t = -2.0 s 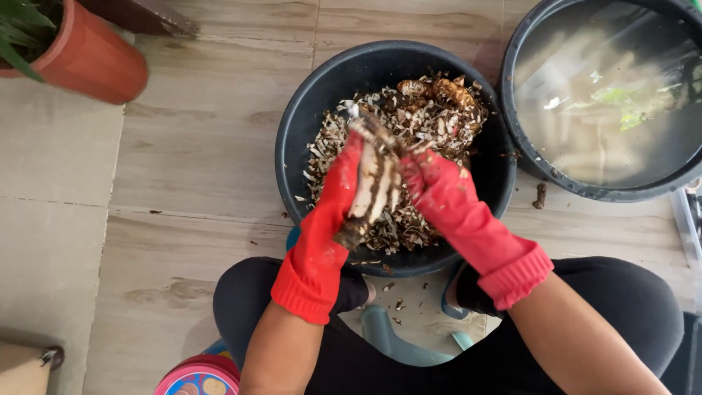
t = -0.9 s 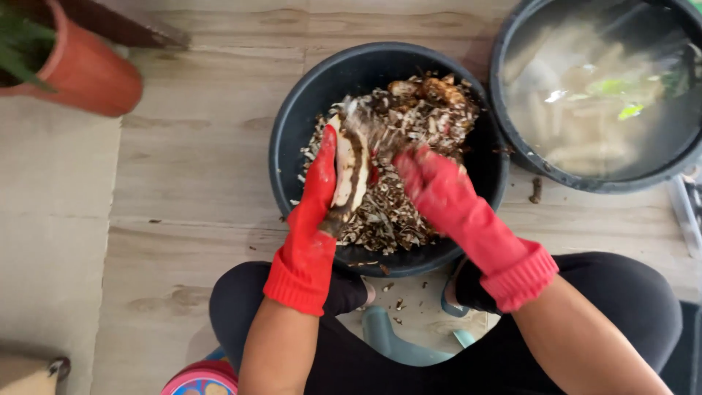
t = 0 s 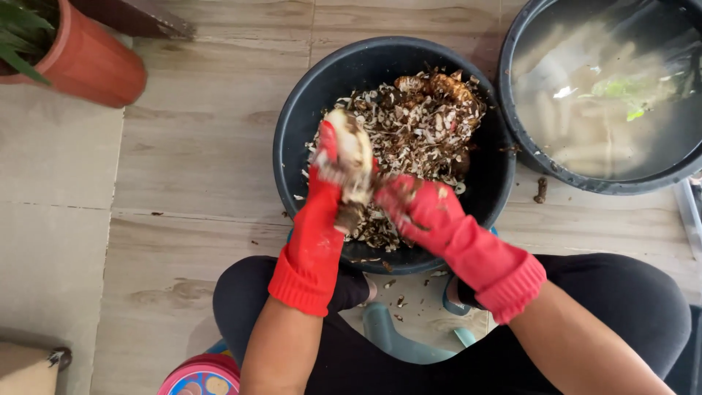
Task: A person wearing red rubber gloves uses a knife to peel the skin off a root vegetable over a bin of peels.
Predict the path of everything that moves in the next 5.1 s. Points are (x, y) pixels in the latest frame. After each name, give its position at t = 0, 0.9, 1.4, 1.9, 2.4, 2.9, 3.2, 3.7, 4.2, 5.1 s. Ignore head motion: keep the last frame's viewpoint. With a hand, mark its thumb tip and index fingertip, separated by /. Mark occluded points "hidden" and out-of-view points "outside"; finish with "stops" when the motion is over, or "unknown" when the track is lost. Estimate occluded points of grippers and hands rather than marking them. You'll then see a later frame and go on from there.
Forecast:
white root vegetable with brown skin: (355, 167) (380, 187) (376, 190) (376, 188) (384, 189) (375, 187) (331, 163) (372, 185) (357, 169) (371, 190)
metal peeler knife: (351, 181) (388, 116) (395, 103) (388, 116) (404, 99) (389, 117) (334, 204) (384, 113) (347, 178) (380, 139)
left hand: (334, 133)/(366, 136) (366, 149)/(384, 139) (365, 148)/(383, 138) (381, 145)/(385, 131) (369, 143)/(391, 143) (363, 136)/(389, 133) (300, 122)/(342, 118) (358, 119)/(395, 142) (350, 128)/(327, 121) (340, 146)/(368, 138)
right hand: (385, 204)/(385, 198) (415, 149)/(419, 147) (427, 146)/(416, 145) (410, 153)/(414, 157) (413, 152)/(419, 156) (407, 154)/(411, 150) (374, 212)/(375, 218) (412, 156)/(408, 171) (383, 189)/(390, 200) (406, 172)/(408, 173)

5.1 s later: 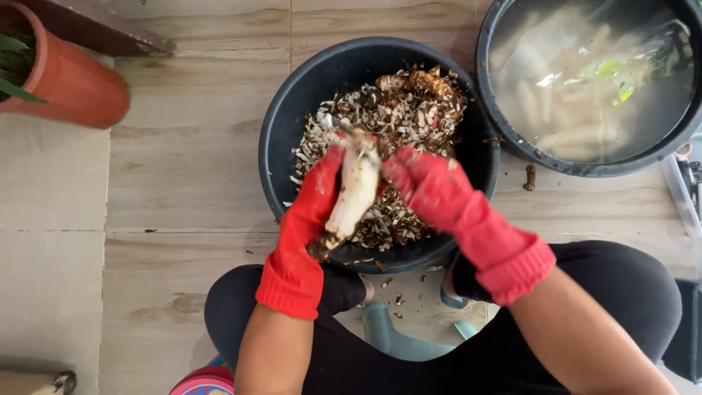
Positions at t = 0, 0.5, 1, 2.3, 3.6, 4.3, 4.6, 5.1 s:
white root vegetable with brown skin: (355, 193) (356, 189) (366, 199) (322, 176) (336, 171) (352, 177) stops
metal peeler knife: (359, 143) (384, 110) (372, 115) (312, 207) (324, 190) (373, 112) (336, 161) (367, 118)
left hand: (321, 153)/(347, 143) (328, 145)/(358, 141) (359, 155)/(382, 142) (301, 145)/(303, 133) (310, 122)/(335, 120) (347, 127)/(378, 140) (338, 127)/(368, 140) (335, 142)/(361, 155)
right hand: (387, 173)/(389, 174) (406, 145)/(406, 149) (404, 147)/(411, 143) (355, 217)/(356, 208) (361, 204)/(371, 210) (398, 149)/(401, 150) (374, 183)/(373, 177) (389, 153)/(389, 153)

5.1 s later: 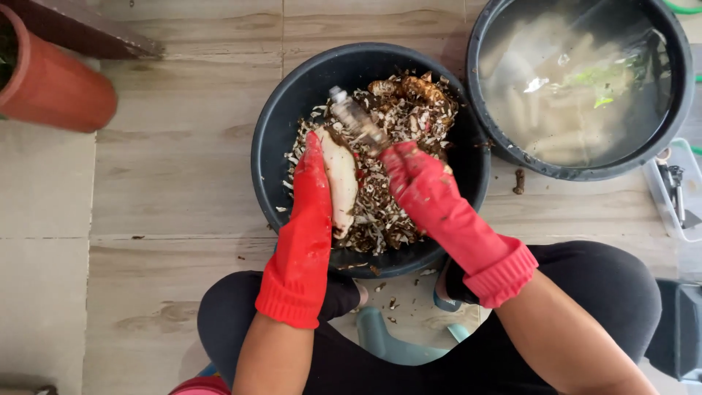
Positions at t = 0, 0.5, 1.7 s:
white root vegetable with brown skin: (342, 182) (361, 185) (355, 175)
left hand: (329, 145)/(356, 158) (339, 146)/(365, 139) (331, 138)/(343, 129)
right hand: (383, 156)/(383, 156) (394, 151)/(403, 147) (394, 154)/(401, 153)

